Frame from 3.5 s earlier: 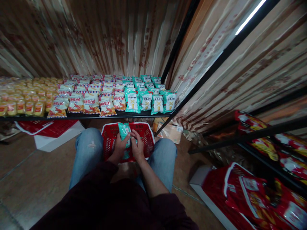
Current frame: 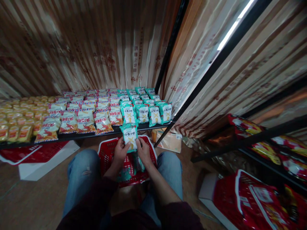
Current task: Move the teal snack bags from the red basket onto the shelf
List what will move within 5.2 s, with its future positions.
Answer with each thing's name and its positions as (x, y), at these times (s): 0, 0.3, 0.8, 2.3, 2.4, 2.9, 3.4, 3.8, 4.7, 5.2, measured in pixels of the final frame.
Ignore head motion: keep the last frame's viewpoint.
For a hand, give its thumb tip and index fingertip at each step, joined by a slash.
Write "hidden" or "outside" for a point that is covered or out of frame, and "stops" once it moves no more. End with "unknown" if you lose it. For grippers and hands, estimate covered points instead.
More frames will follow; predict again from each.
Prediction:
teal snack bag: (130, 137) (131, 132) (132, 127) (131, 120) (131, 119) (132, 119) stops
left hand: (131, 142)/(127, 136) (132, 135)/(127, 130) (133, 130)/(128, 126) (131, 126)/(126, 120) (132, 126)/(125, 118) (132, 124)/(129, 117) (134, 124)/(129, 117) (134, 125)/(129, 117) (134, 125)/(130, 117) (135, 124)/(132, 115)
right hand: (138, 140)/(135, 138) (136, 136)/(136, 131) (136, 131)/(137, 126) (136, 123)/(137, 121) (137, 123)/(138, 121) (137, 123)/(139, 118) (142, 117)/(143, 110) (141, 116)/(142, 109) (144, 116)/(143, 108) (146, 118)/(149, 110)

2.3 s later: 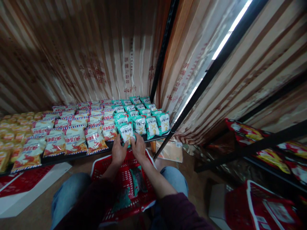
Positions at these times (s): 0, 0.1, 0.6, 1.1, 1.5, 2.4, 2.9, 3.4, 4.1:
left hand: (127, 141)/(121, 133) (127, 140)/(119, 132) (127, 139)/(124, 131) (130, 139)/(124, 130) (130, 139)/(124, 131) (130, 139)/(125, 130) (131, 138)/(127, 129) (133, 138)/(130, 128) (135, 139)/(131, 129)
right hand: (132, 137)/(133, 134) (133, 137)/(134, 134) (133, 137)/(134, 131) (138, 130)/(139, 122) (137, 129)/(138, 121) (140, 128)/(138, 120) (143, 130)/(145, 121) (144, 130)/(145, 122) (145, 135)/(144, 127)

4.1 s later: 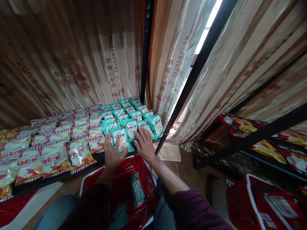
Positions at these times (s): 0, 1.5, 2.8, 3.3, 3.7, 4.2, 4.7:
teal snack bag: (120, 140) (118, 140) (115, 135) (116, 137) stops
teal snack bag: (112, 128) (112, 128) (110, 120) (109, 121) (107, 125) stops
left hand: (125, 148)/(120, 136) (105, 131)/(104, 123) (101, 118)/(103, 116) (105, 122)/(99, 114) (108, 133)/(104, 124) (111, 139)/(106, 130) (116, 146)/(109, 135)
right hand: (135, 141)/(134, 132) (122, 149)/(116, 139) (114, 145)/(113, 134) (116, 147)/(116, 136) (115, 147)/(116, 136) (116, 147)/(119, 134) (118, 150)/(120, 137)

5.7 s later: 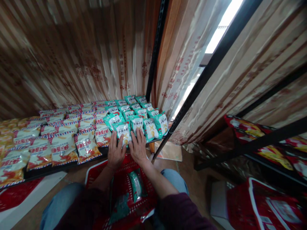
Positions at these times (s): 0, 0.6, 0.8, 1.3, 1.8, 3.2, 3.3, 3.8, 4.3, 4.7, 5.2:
left hand: (125, 145)/(123, 135) (127, 147)/(125, 136) (126, 147)/(125, 136) (126, 147)/(126, 136) (135, 142)/(138, 132) (142, 130)/(143, 121) (142, 131)/(143, 122) (142, 131)/(144, 122) (142, 131)/(144, 122) (144, 134)/(145, 124) (142, 132)/(142, 123)
right hand: (131, 143)/(131, 133) (145, 137)/(150, 129) (146, 137)/(152, 129) (145, 137)/(151, 128) (146, 138)/(153, 129) (151, 135)/(157, 126) (152, 134)/(157, 126) (156, 133)/(159, 125) (154, 134)/(157, 126) (147, 136)/(156, 128) (148, 135)/(154, 127)

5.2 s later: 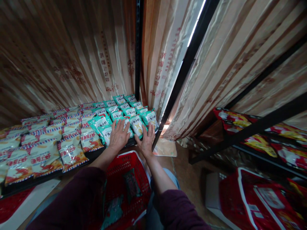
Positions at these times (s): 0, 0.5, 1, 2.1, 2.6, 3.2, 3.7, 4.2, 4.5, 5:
teal snack bag: (114, 211) (114, 211) (114, 211) (114, 211) (113, 200) (111, 187) (114, 183) (115, 184) (114, 184) (112, 181)
left hand: (129, 133)/(130, 123) (129, 133)/(130, 123) (130, 133)/(130, 123) (119, 178)/(122, 171) unknown
right hand: (136, 134)/(142, 126) (139, 134)/(143, 125) (137, 135)/(143, 125) (119, 174)/(115, 165) unknown

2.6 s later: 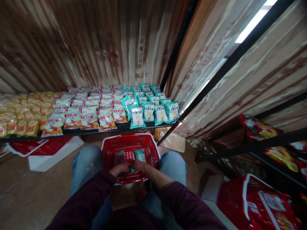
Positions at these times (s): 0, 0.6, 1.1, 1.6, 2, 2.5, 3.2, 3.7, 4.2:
teal snack bag: (129, 163) (129, 153) (134, 151) (134, 152) (134, 152) (132, 149) (133, 148) (137, 145) (135, 144)

